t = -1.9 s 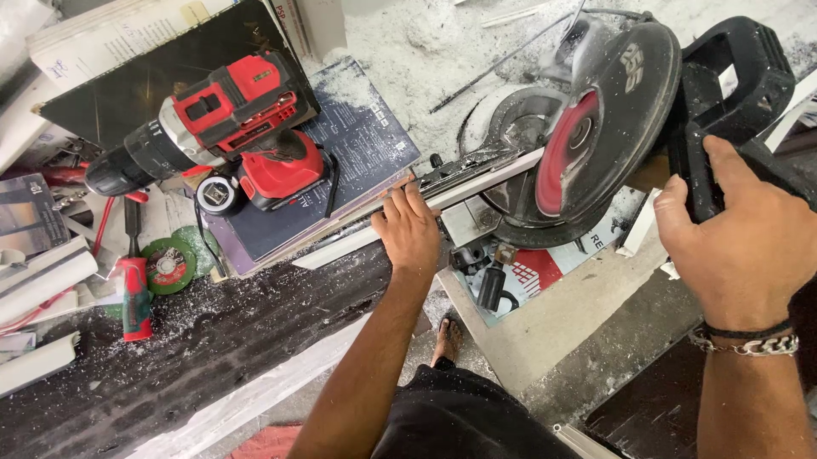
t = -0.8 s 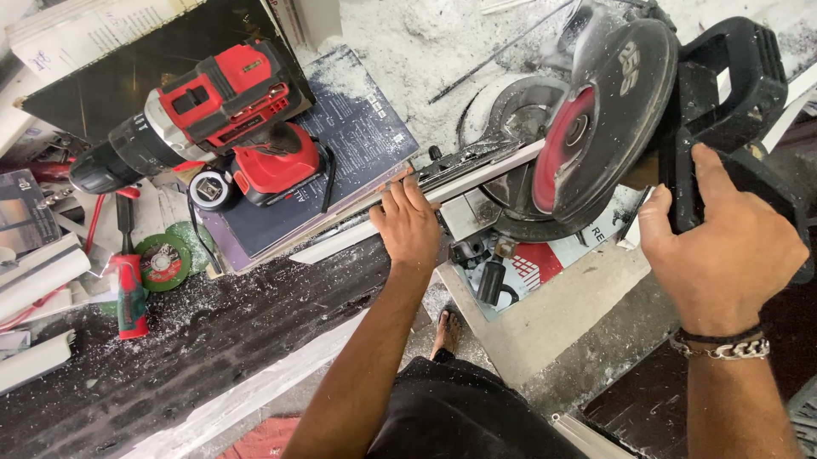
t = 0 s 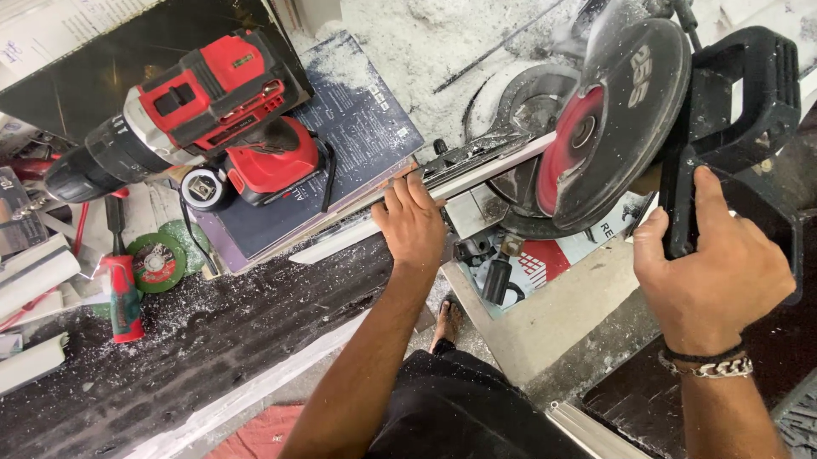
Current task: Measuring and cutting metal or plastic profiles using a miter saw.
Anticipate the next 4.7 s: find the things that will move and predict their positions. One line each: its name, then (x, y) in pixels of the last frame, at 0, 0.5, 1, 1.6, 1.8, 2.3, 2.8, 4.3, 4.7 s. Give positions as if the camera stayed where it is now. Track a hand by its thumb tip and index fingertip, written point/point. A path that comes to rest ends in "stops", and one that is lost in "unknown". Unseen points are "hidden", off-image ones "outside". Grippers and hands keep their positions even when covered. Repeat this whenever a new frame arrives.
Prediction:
miter saw with red blade: (645, 128) (630, 139) (790, 71) outside (816, 101) (790, 92) (772, 84) (790, 82) (806, 88)
white plastic profile strip: (437, 194) (434, 196) (413, 236) (534, 388) (545, 372) (564, 373) (573, 372) (589, 371) (592, 363)
left hand: (440, 200)/(410, 176) (441, 200)/(409, 175) (426, 249)/(400, 221) (558, 410)/(522, 376) (565, 376)/(536, 351) (591, 365)/(565, 343) (600, 360)/(578, 341) (622, 371)/(598, 368) (628, 362)/(596, 358)
right hand: (667, 221)/(705, 182) (634, 229)/(675, 194) outside outside outside outside outside outside outside

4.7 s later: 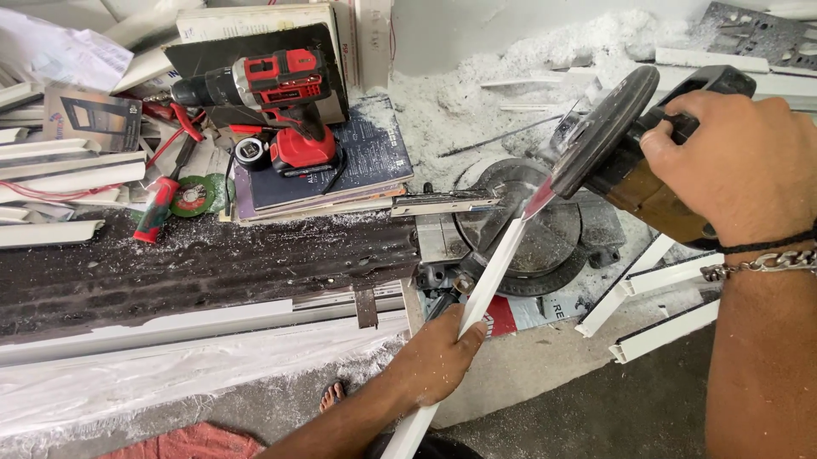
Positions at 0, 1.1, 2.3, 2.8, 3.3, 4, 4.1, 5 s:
miter saw with red blade: (619, 153) (610, 160) (615, 162) (618, 158) (616, 171) (657, 197) (657, 197) (603, 153)
white plastic profile strip: (463, 331) (452, 347) (485, 343) (487, 334) (474, 367) (394, 266) (388, 272) (415, 323)
left hand: (485, 326)/(473, 338) (460, 363)/(443, 343) (501, 352)/(484, 339) (502, 339)/(486, 331) (459, 379)/(474, 348) (425, 263)/(391, 196) (414, 267)/(388, 200) (447, 285)/(447, 266)
right hand: (664, 132)/(686, 115) (655, 146)/(675, 129) (659, 142)/(680, 126) (665, 139)/(682, 124) (643, 165)/(670, 148) (361, 388)/(374, 348) (403, 356)/(422, 312) (649, 131)/(686, 132)

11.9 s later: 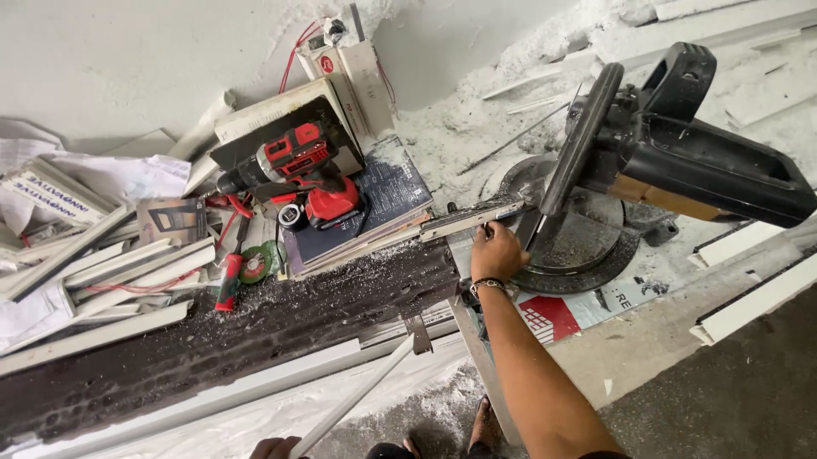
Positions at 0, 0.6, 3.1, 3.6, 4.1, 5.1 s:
white plastic profile strip: hidden (343, 310) hidden hidden hidden (414, 298)

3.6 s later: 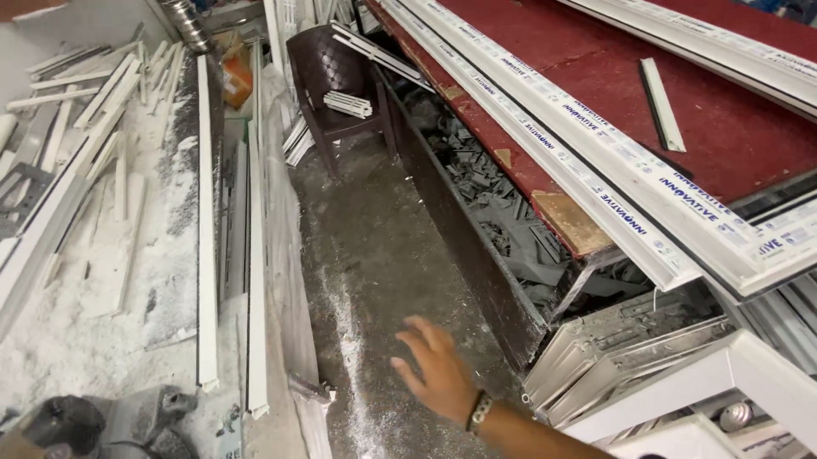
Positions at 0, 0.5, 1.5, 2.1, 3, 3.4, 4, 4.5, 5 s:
miter saw with red blade: (77, 431) (77, 431) (77, 431) (93, 418) (93, 415) (98, 410) (97, 411) (101, 410) (127, 415)
right hand: (398, 363)/(401, 337) (399, 435)/(399, 416) outside outside outside outside outside outside outside

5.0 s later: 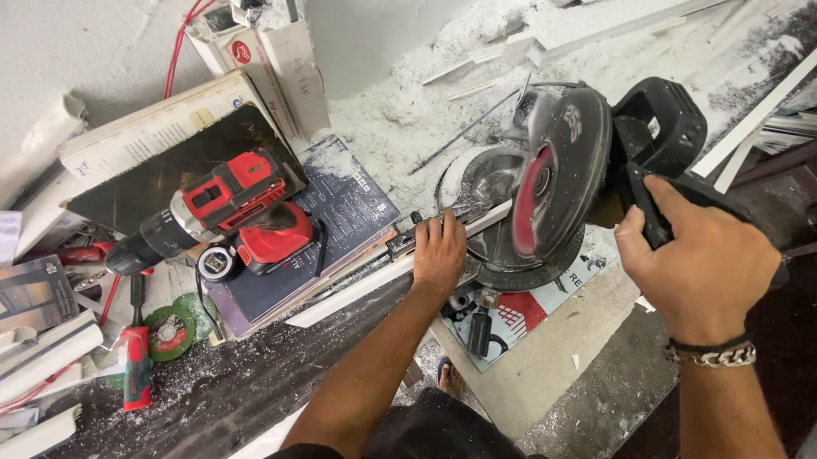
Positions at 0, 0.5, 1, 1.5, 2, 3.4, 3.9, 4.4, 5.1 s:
miter saw with red blade: (590, 172) (583, 178) (578, 179) (573, 183) (569, 191) (556, 199) (577, 189) (692, 123) (660, 170)
white plastic profile strip: (406, 264) (405, 263) (405, 262) (404, 263) (404, 263) (405, 264) (401, 267) (431, 338) (545, 403)
left hand: (453, 248)/(451, 222) (453, 248)/(453, 224) (451, 256)/(453, 223) (453, 254)/(453, 222) (454, 251)/(453, 221) (453, 250)/(453, 220) (442, 265)/(445, 235) (420, 364)/(414, 349) (558, 391)/(554, 390)
right hand: (636, 209)/(655, 183) (627, 226)/(642, 203) (623, 229)/(641, 204) (612, 240)/(631, 214) (599, 250)/(616, 221) (584, 275)/(598, 250) (622, 236)/(641, 207) outside (683, 132)/(707, 106)

